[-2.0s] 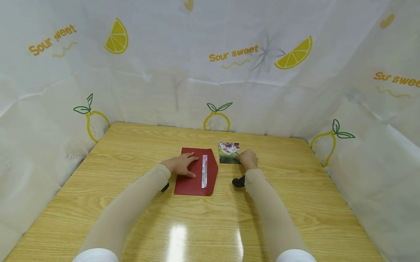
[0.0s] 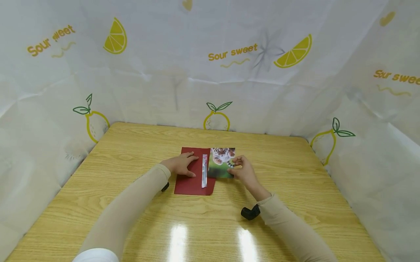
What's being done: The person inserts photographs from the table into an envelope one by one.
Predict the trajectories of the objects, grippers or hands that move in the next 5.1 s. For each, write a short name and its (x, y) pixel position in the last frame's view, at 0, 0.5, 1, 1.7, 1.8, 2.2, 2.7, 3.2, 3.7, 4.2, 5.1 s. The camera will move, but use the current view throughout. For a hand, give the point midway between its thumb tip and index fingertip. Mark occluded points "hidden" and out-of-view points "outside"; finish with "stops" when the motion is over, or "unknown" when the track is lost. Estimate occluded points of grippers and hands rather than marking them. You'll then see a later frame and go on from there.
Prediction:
flower photograph: (221, 162) (219, 168) (217, 172) (214, 175) (214, 175) (214, 175) (211, 174) (209, 173) (208, 173) stops
right hand: (235, 166) (233, 171) (231, 175) (228, 175) (229, 173) (230, 173) (224, 171) (219, 169) (216, 170) (213, 170) (212, 170)

